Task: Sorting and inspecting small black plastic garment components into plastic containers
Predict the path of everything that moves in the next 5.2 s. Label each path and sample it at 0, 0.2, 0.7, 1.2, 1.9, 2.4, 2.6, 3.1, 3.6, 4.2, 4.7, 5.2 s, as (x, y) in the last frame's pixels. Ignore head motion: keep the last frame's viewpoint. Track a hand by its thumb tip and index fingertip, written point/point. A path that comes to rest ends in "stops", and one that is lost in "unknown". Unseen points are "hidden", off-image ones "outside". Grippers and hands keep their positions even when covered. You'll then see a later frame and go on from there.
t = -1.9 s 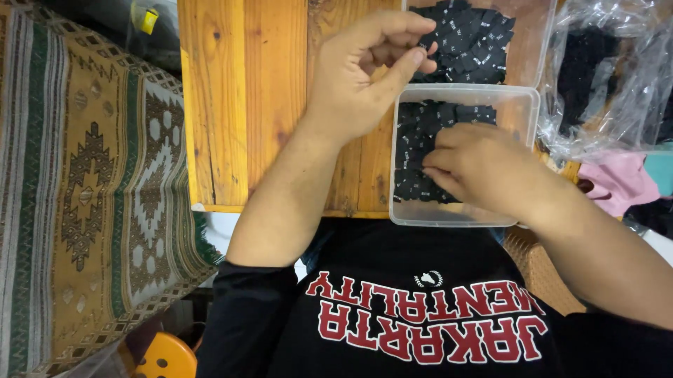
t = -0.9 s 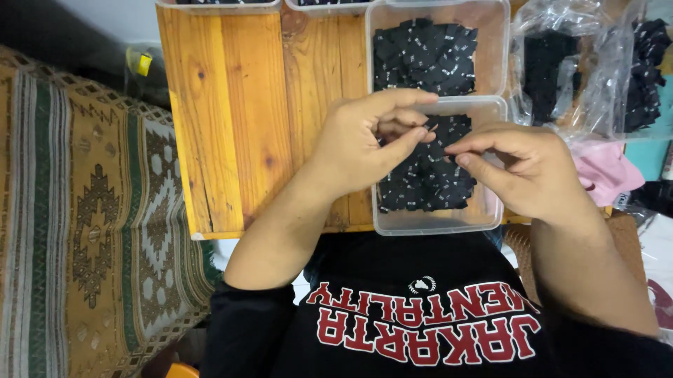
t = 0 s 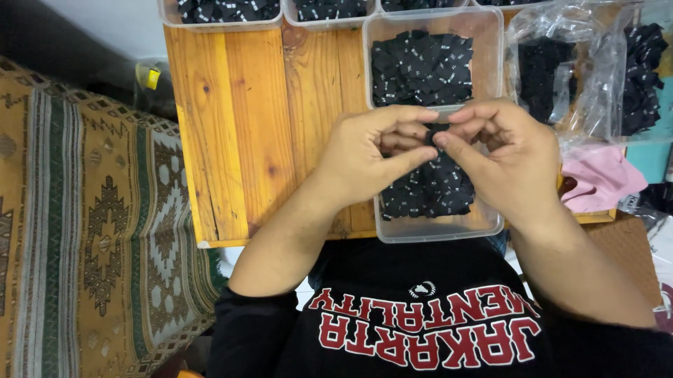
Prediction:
bunch of small black size labels: (434, 133) (429, 133) (320, 107) (323, 115) (319, 108) (318, 109) (319, 109) (328, 113) (362, 132) (364, 128) (343, 110) (339, 110)
left hand: (435, 156)/(438, 115) (420, 138)/(425, 111) (301, 66)/(317, 92) (326, 82)/(331, 40) (298, 82)/(313, 58) (291, 82)/(302, 75) (291, 83)/(302, 79) (306, 80)/(333, 59) (340, 89)/(402, 70) (344, 81)/(407, 70) (311, 73)/(363, 56) (303, 74)/(352, 57)
right hand: (438, 136)/(453, 118) (448, 123)/(451, 115) (416, 161)/(402, 147) (413, 208)/(392, 194) (413, 210)/(383, 208) (410, 207)/(397, 205) (407, 205)/(391, 209) (405, 190)/(388, 190) (398, 155)/(405, 147) (381, 119)/(372, 99) (409, 211)/(400, 210) (419, 183)/(397, 168)

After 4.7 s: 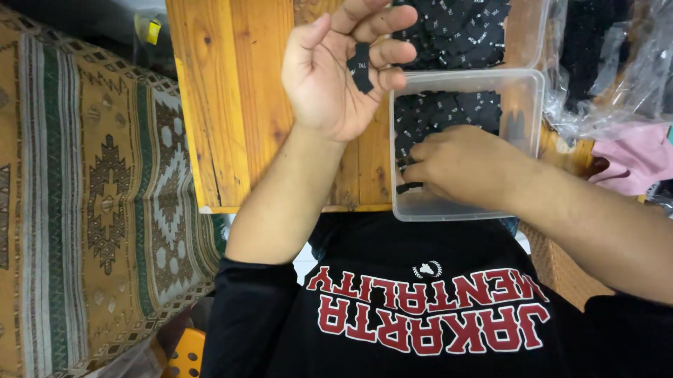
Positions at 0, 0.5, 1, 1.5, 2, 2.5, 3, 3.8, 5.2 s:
left hand: (326, 20)/(387, 1) (317, 21)/(375, 0) (315, 20)/(373, 2) (316, 22)/(375, 0) (316, 21)/outside (317, 22)/(372, 0) (320, 24)/(378, 0) (321, 24)/(380, 1) (329, 26)/(387, 2)
right hand: (423, 185)/(413, 184) (437, 155)/(413, 137) (454, 192)/(418, 154) (448, 157)/(423, 151) (461, 176)/(444, 148) (455, 182)/(432, 163) (446, 148)/(433, 129) (429, 155)/(426, 147) (427, 149)/(431, 152)

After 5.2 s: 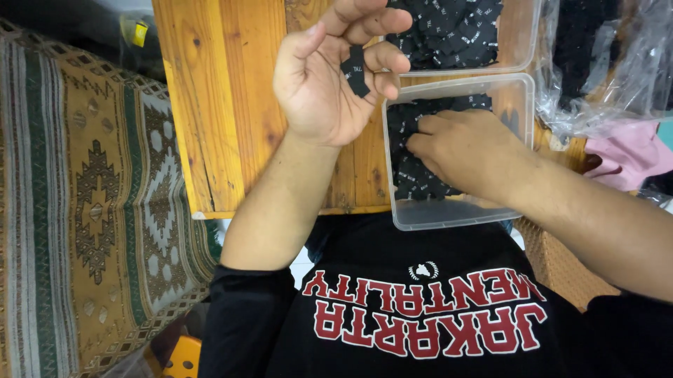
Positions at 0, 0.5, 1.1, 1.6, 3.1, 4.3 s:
bunch of small black size labels: (354, 70) (355, 71) (357, 71) (377, 92) (355, 78) (359, 78)
left hand: (322, 30)/(381, 6) (322, 27)/(382, 3) (324, 26)/(386, 1) (356, 31)/(439, 19) (355, 47)/outside (335, 32)/outside
right hand: (422, 152)/(426, 155) (429, 154)/(422, 148) (437, 153)/(418, 131) (418, 118)/(408, 86) (487, 134)/(483, 134) (437, 141)/(442, 122)

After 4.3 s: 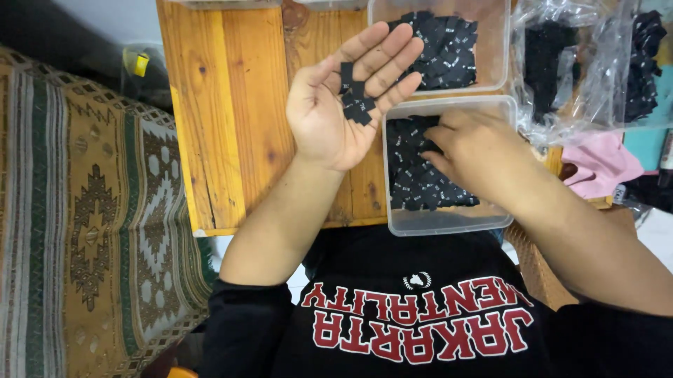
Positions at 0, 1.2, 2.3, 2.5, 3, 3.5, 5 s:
bunch of small black size labels: (355, 99) (372, 107) (361, 102) (359, 101) (358, 98) (357, 98) (367, 104)
left hand: (333, 59)/(384, 30) (350, 68)/(410, 38) (335, 63)/(393, 29) (333, 62)/(392, 28) (332, 60)/(390, 27) (329, 58)/(388, 24) (342, 60)/(405, 36)
right hand: (426, 155)/(430, 138) (414, 90)/(413, 85) (436, 147)/(448, 141) (439, 142)/(440, 137) (436, 158)/(428, 148) (454, 159)/(450, 154) (437, 143)/(448, 138)

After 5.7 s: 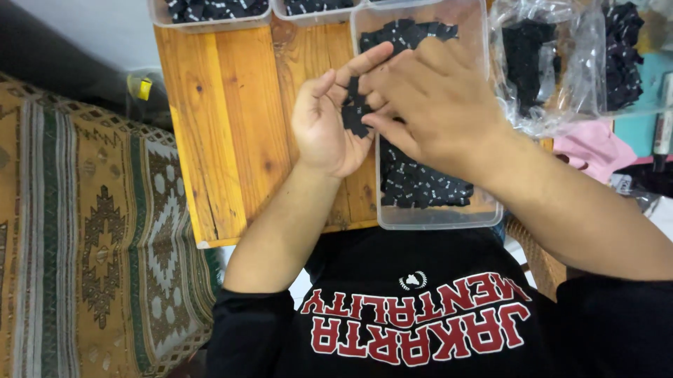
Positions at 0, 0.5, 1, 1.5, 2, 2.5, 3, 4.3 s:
bunch of small black size labels: (355, 111) (354, 109) (353, 109) (367, 120) (357, 111) (353, 108) (352, 108) (357, 112)
left hand: (332, 74)/(386, 49) (329, 69)/(383, 42) (326, 70)/(379, 40) (344, 76)/(403, 57) (335, 69)/(393, 49) (330, 69)/(383, 45) (328, 68)/(382, 43) (333, 73)/(391, 48)
right hand: (363, 117)/(374, 91) (466, 198)/(461, 203) (468, 188)/(458, 187) (387, 136)/(396, 135) (417, 159)/(411, 163) (445, 192)/(449, 195) (441, 190)/(451, 186) (449, 149)/(440, 144)

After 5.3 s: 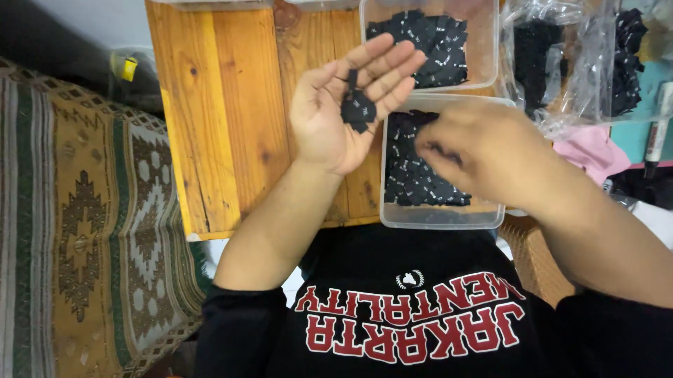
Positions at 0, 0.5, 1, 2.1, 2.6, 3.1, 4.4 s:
bunch of small black size labels: (357, 106) (355, 101) (358, 103) (400, 183) (385, 186) (384, 193) hidden
left hand: (334, 65)/(391, 42) (332, 63)/(381, 35) (334, 63)/(383, 36) (370, 146)/(428, 124) (346, 162)/(395, 126) (346, 169)/(394, 136) unknown
right hand: (420, 154)/(420, 149) (438, 204)/(437, 187) (435, 190)/(444, 187) (466, 181)/(458, 174) (435, 192)/(436, 196) (438, 192)/(437, 193) (515, 173)/(525, 182)

